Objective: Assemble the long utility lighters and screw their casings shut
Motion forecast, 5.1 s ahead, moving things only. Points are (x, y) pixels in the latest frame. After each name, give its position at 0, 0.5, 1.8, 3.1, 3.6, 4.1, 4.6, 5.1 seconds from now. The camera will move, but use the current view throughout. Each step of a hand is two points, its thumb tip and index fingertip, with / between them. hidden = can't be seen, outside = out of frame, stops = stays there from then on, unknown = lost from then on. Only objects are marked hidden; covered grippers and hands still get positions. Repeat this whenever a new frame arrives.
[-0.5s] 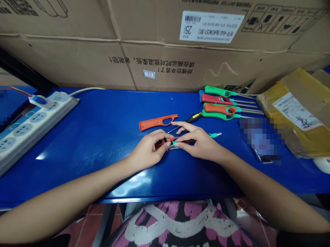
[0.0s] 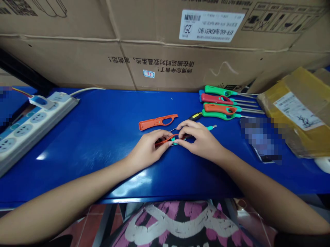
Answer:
left hand: (172, 143)/(174, 139) (171, 143)/(172, 139) (172, 139)/(171, 132) (172, 140)/(173, 134) (173, 140)/(173, 136) (172, 140)/(172, 135) (170, 143)/(176, 134) (167, 145)/(176, 135)
right hand: (176, 140)/(180, 140) (181, 144)/(180, 139) (181, 139)/(180, 139) (184, 144)/(186, 146) (181, 142)/(182, 143) (180, 145)/(181, 147) (181, 143)/(176, 134) (179, 143)/(176, 138)

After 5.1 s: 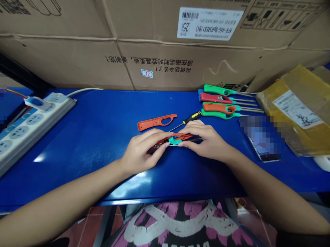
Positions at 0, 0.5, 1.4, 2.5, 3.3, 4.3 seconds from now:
left hand: (167, 146)/(175, 135) (167, 146)/(174, 135) (172, 144)/(174, 139) (174, 145)/(175, 139) (166, 139)/(171, 133) (165, 138)/(170, 133)

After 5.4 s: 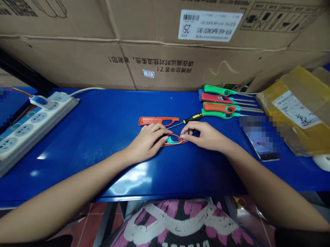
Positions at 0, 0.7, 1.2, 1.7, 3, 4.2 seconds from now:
left hand: (168, 138)/(173, 134) (149, 140)/(161, 138) (152, 143)/(156, 147) (150, 147)/(157, 145) (150, 146)/(157, 144) (163, 143)/(168, 138)
right hand: (181, 137)/(182, 138) (180, 141)/(181, 142) (182, 140)/(180, 141) (183, 140)/(181, 141) (184, 140)/(183, 142) (183, 145)/(185, 142)

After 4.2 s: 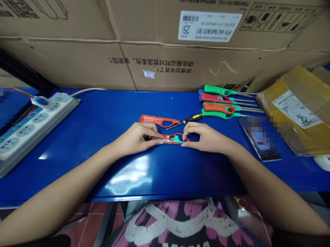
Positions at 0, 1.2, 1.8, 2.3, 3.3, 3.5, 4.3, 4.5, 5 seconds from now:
left hand: (163, 143)/(168, 138) (163, 141)/(165, 140) (158, 140)/(163, 141) (159, 141)/(164, 138) (163, 139)/(167, 135) (162, 139)/(166, 136) (160, 138)/(171, 136) (160, 138)/(172, 136) (156, 139)/(176, 141)
right hand: (183, 145)/(184, 142) (183, 145)/(184, 142) (183, 145)/(184, 142) (184, 144)/(185, 141) (184, 143)/(185, 141) (184, 143)/(185, 141) (189, 135)/(190, 134) (188, 136)/(191, 137) (187, 137)/(189, 137)

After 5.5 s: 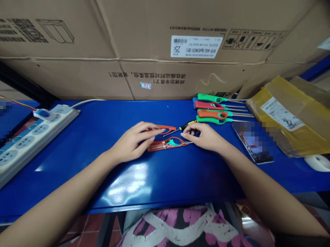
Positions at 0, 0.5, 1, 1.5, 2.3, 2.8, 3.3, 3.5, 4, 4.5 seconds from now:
orange lighter casing half: (157, 128) (153, 126) (162, 132) (164, 137) (166, 144) (166, 145) stops
left hand: (152, 138)/(165, 130) (149, 131)/(151, 124) (147, 136)/(159, 130) (158, 144)/(166, 135) (162, 151)/(168, 143) (162, 150)/(166, 144) (157, 151)/(160, 144) (157, 151)/(158, 145) (157, 150)/(155, 144) (164, 150)/(164, 146)
right hand: (182, 135)/(184, 137) (183, 132)/(179, 125) (183, 124)/(182, 131) (186, 134)/(187, 132) (190, 143)/(187, 145) (186, 146)/(178, 138) (174, 148)/(168, 140) (174, 147)/(168, 138) (173, 148)/(168, 138) (175, 144)/(171, 141)

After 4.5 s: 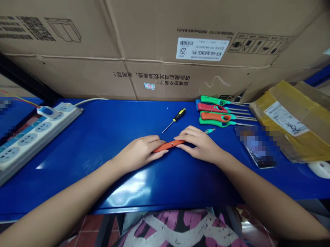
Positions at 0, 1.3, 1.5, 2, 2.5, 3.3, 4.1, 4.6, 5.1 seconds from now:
orange lighter casing half: (166, 145) (167, 140) (168, 139) (167, 139) (167, 137) (167, 142) (167, 139) (170, 146) (169, 146)
left hand: (167, 151)/(167, 147) (166, 135)/(168, 138) (168, 146)/(169, 138) (166, 146)/(168, 140) (164, 140)/(163, 136) (168, 148)/(172, 142) (159, 128)/(164, 134) (166, 141)/(158, 153) (166, 152)/(168, 143)
right hand: (178, 146)/(173, 142) (178, 145)/(173, 140) (179, 144)/(174, 139) (179, 143)/(174, 137) (183, 143)/(184, 141) (177, 145)/(174, 142) (179, 145)/(175, 135) (186, 128)/(179, 125) (185, 118)/(179, 117)

